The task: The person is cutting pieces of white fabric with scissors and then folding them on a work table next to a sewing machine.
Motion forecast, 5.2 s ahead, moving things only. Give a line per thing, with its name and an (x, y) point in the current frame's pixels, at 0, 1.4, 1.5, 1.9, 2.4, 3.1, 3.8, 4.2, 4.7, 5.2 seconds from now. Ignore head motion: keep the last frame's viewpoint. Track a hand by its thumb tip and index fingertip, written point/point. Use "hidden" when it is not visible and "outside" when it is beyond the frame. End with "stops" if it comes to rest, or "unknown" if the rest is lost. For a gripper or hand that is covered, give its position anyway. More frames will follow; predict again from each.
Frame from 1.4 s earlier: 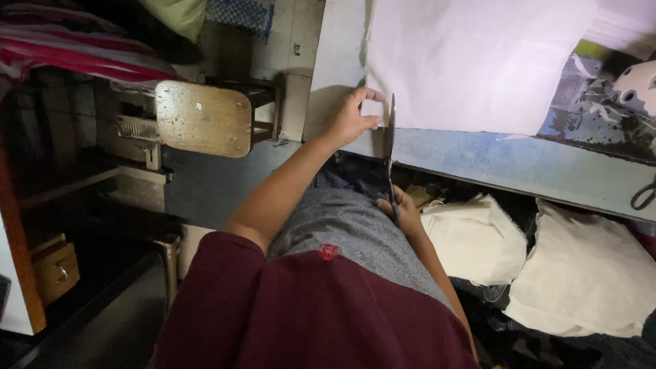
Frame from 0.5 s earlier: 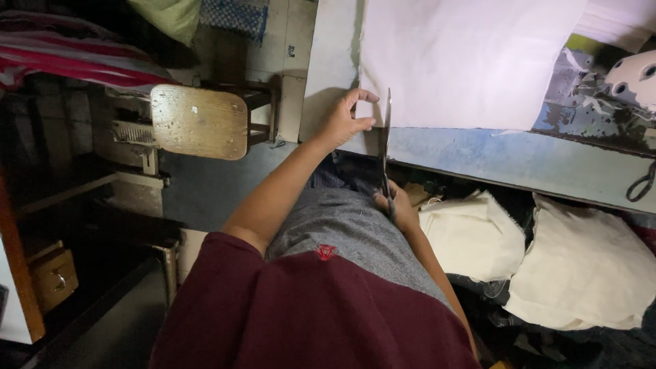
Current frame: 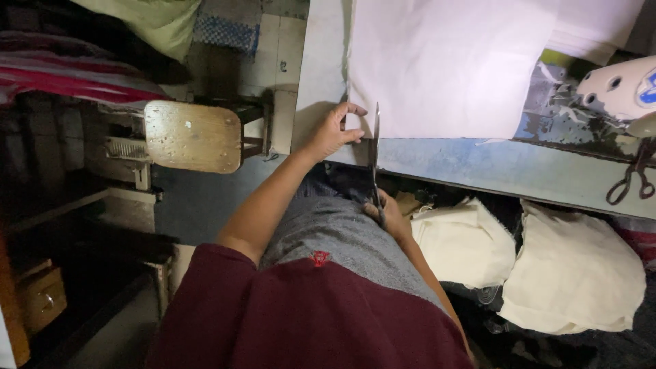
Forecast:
white fabric piece: (446, 62) (445, 51) stops

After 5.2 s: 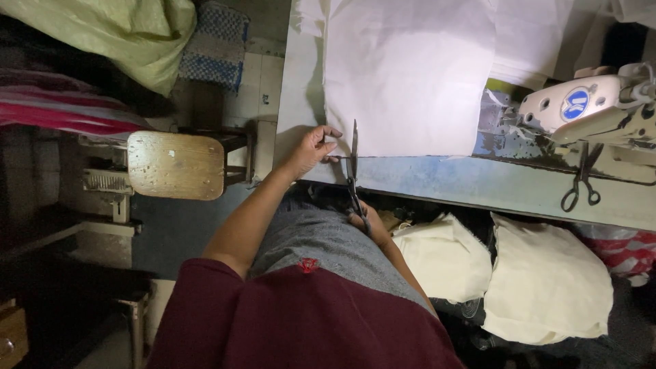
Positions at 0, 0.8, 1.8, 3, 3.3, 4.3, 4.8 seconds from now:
large tailor's scissors: (354, 176) (354, 177) (355, 177) (519, 182) (521, 165) stops
white fabric piece: (406, 76) (407, 76) (409, 77) (408, 70) (413, 69) (382, 101) (382, 101)
right hand: (346, 215)/(347, 209) (347, 214)/(348, 208) (347, 215)/(348, 208) (499, 190)/(499, 193) (405, 169)/(427, 148) (398, 153)/(395, 140) (399, 154)/(395, 141)

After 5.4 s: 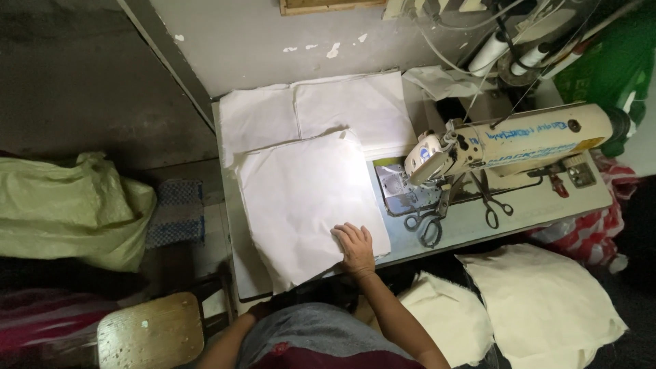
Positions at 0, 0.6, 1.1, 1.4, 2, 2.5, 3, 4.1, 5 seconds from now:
white fabric piece: (309, 206) (309, 206) (308, 208) (315, 223) (378, 296) (502, 338) (578, 324) (556, 317) (556, 317)
right hand: (337, 240)/(331, 230) (342, 246)/(333, 232) (336, 266)/(323, 245) (344, 296)/(326, 276) outside/(417, 355) outside outside outside (373, 363)/(374, 355)

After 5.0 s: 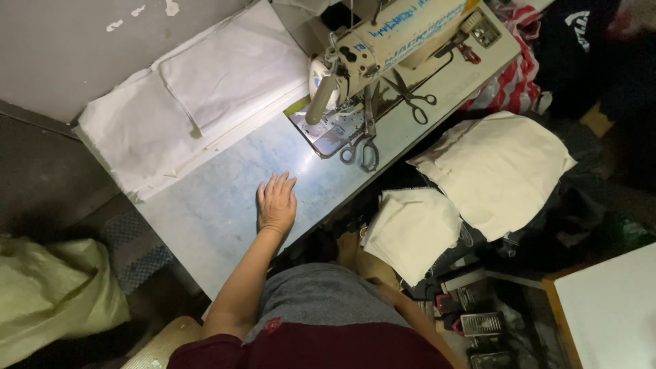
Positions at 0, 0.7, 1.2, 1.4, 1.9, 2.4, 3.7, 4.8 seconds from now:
dark denim pants: hidden hidden hidden hidden hidden hidden (551, 228) (651, 251)
left hand: (292, 193)/(295, 180) (290, 191)/(294, 179) (289, 193)/(292, 183) (288, 193)/(292, 183) (282, 190)/(290, 187) (289, 190)/(294, 178) (471, 218)/(501, 205) (487, 230)/(503, 199)
right hand: (359, 289)/(360, 280) (356, 280)/(355, 279) (325, 257)/(334, 254) (325, 258)/(331, 254) (347, 263)/(351, 260) (364, 307)/(364, 310) (540, 241)/(535, 252) outside

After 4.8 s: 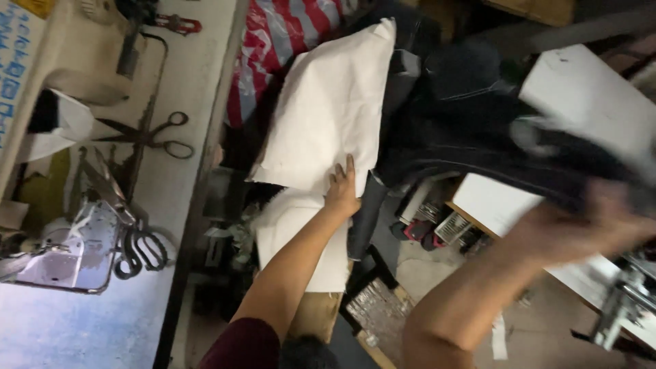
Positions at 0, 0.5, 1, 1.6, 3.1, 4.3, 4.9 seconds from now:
dark denim pants: (502, 144) (552, 173) (381, 334) outside outside outside outside
left hand: (359, 201)/(351, 157) (401, 260)/(408, 192) outside outside outside/(5, 359) outside outside
right hand: (558, 183)/(634, 196) outside unknown

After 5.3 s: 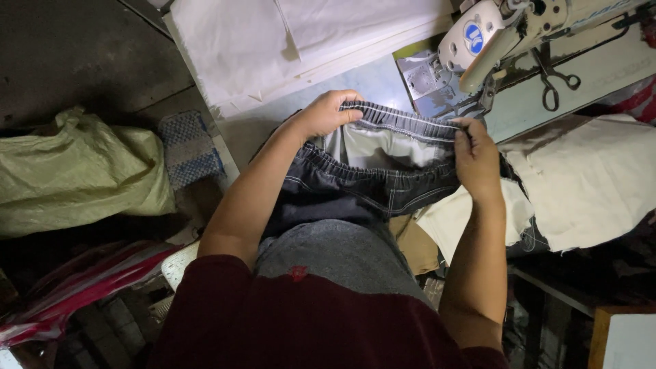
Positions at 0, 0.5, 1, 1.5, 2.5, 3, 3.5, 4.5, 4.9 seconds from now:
dark denim pants: (367, 176) (366, 173) (338, 162) (332, 168) (398, 275) (578, 317) outside hidden hidden
left hand: (363, 118)/(365, 109) (358, 111)/(361, 109) (368, 141)/(354, 146) (359, 145)/(371, 155) (348, 145)/(356, 138) (343, 140)/(354, 132) (343, 142)/(355, 131) (317, 68)/(323, 54) (312, 49)/(315, 45)
right hand: (462, 133)/(454, 122) (457, 136)/(453, 129) (333, 217)/(341, 181) (338, 224)/(340, 193) (467, 351)/(492, 335) unknown

